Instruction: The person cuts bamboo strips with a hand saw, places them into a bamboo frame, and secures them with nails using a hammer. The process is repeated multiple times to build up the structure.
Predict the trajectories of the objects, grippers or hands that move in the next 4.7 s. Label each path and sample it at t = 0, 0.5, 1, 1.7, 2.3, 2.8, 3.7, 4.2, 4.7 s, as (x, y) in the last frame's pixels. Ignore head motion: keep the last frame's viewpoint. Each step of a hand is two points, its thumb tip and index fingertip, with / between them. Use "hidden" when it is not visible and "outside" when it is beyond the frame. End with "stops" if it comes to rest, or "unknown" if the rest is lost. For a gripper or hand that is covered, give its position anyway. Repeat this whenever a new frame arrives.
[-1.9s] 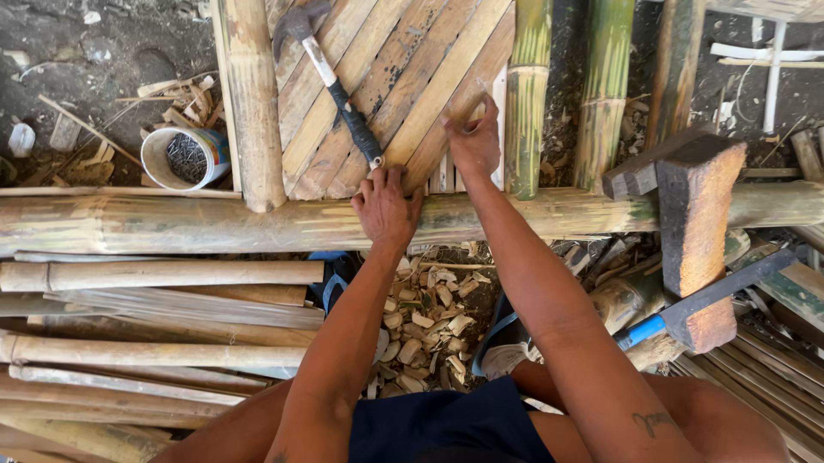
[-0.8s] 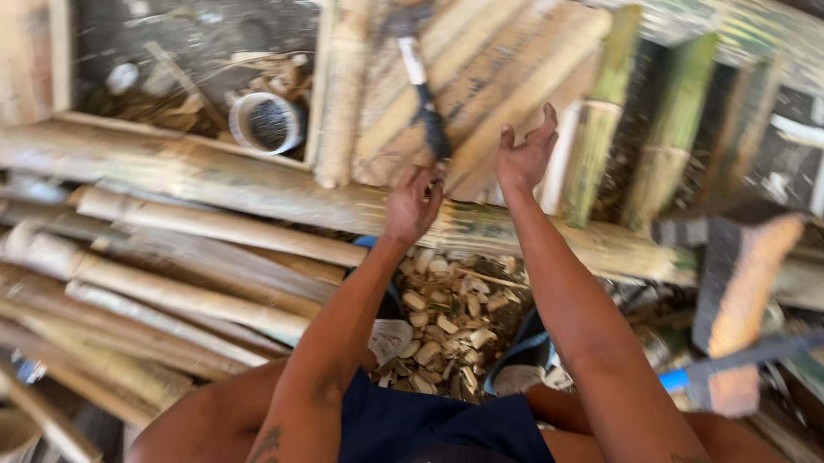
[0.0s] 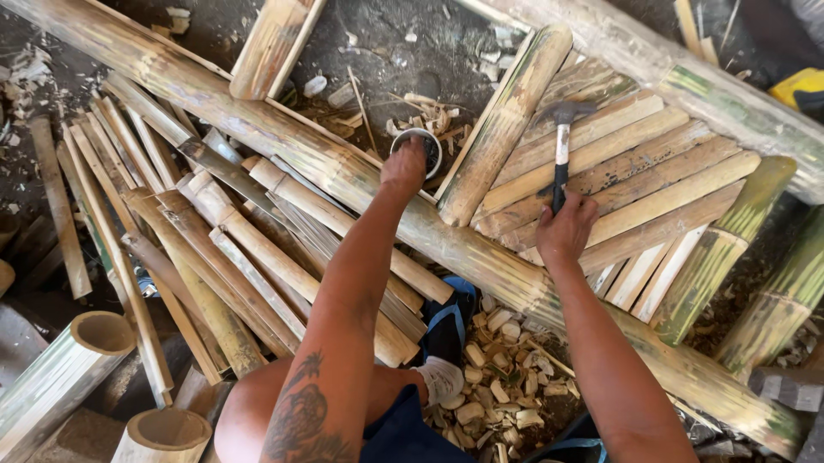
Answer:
claw hammer with black grip: (561, 159) (658, 237) (753, 258) (757, 211) (730, 205) (737, 199) (735, 206) (732, 197) (728, 263)
left hand: (417, 147)/(414, 142) (577, 169)/(582, 159) (698, 172)/(704, 164) (695, 179)/(691, 167) (702, 179)/(692, 167) (699, 182)/(691, 174) (682, 178)/(695, 148) (674, 179)/(695, 147) (601, 233)/(610, 215)
right hand: (546, 207)/(568, 191) (632, 245)/(643, 242) (733, 261)/(753, 254) (743, 238)/(771, 195) (713, 246)/(735, 189) (720, 238)/(745, 185) (724, 242)/(743, 193) (720, 238)/(738, 187) (714, 286)/(745, 250)

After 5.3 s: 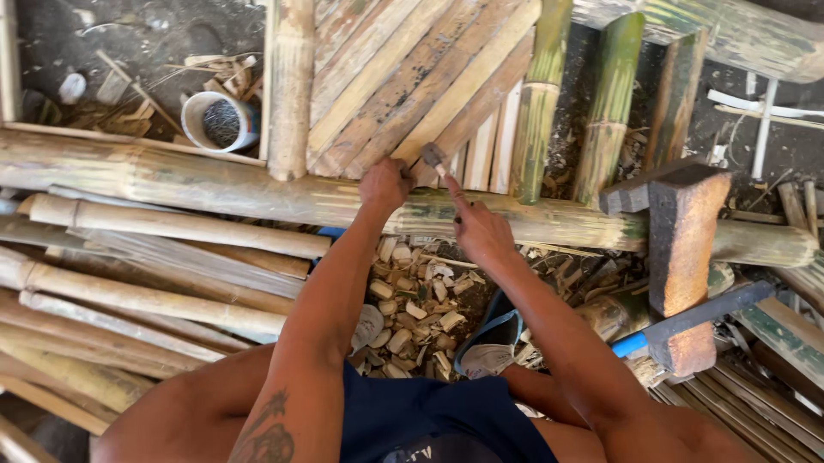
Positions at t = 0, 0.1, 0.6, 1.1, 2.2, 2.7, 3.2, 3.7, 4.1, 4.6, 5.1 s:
claw hammer with black grip: (452, 188) (450, 195) (462, 212) (455, 199) (463, 189) (459, 193) (479, 190) (473, 187) (474, 201) (471, 200) (454, 207)
left hand: (409, 184)/(405, 180) (386, 162)/(384, 159) (230, 128)/(227, 127) (257, 112)/(248, 112) (420, 185)/(419, 177) (423, 183)/(419, 174) (428, 153)/(432, 116) (441, 164)/(451, 96) (441, 162)/(452, 95) (444, 161)/(455, 94) (443, 164)/(450, 98)
right hand: (459, 228)/(453, 177) (458, 230)/(450, 176) (458, 243)/(462, 192) (452, 233)/(457, 180) (458, 219)/(467, 168) (458, 219)/(467, 173) (479, 215)/(489, 168) (464, 221)/(479, 174) (460, 224)/(471, 187) (473, 221)/(477, 178) (464, 228)/(466, 184)

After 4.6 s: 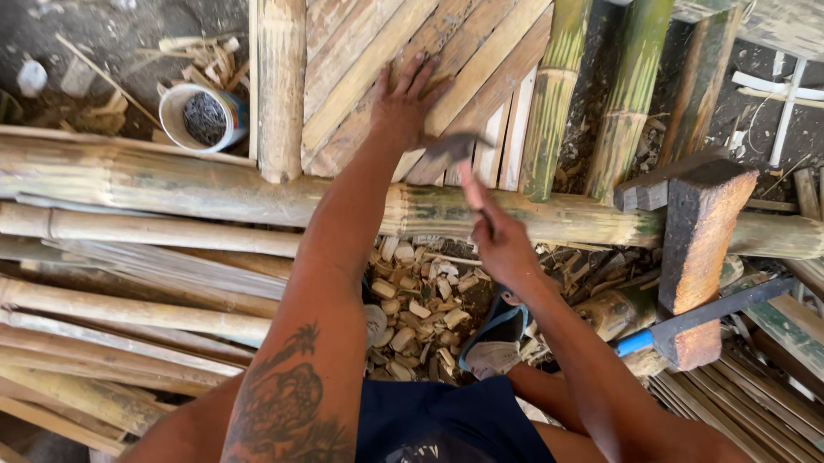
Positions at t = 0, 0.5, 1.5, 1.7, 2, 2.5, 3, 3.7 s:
claw hammer with black grip: (475, 199) (456, 207) (347, 200) (400, 190) (495, 163) (554, 108) (553, 66) (553, 94)
left hand: (442, 152)/(451, 74) (441, 156)/(446, 80) (175, 109)/(180, 110) (237, 73)/(230, 71) (406, 59)/(406, 54) (510, 20)/(509, 14) (506, 25)/(502, 22) (486, 27)/outside
right hand: (478, 222)/(480, 175) (467, 230)/(469, 181) (345, 214)/(344, 185) (395, 203)/(397, 174) (487, 175)/(497, 148) (547, 132)/(571, 88) (543, 92)/(568, 36) (543, 102)/(560, 44)

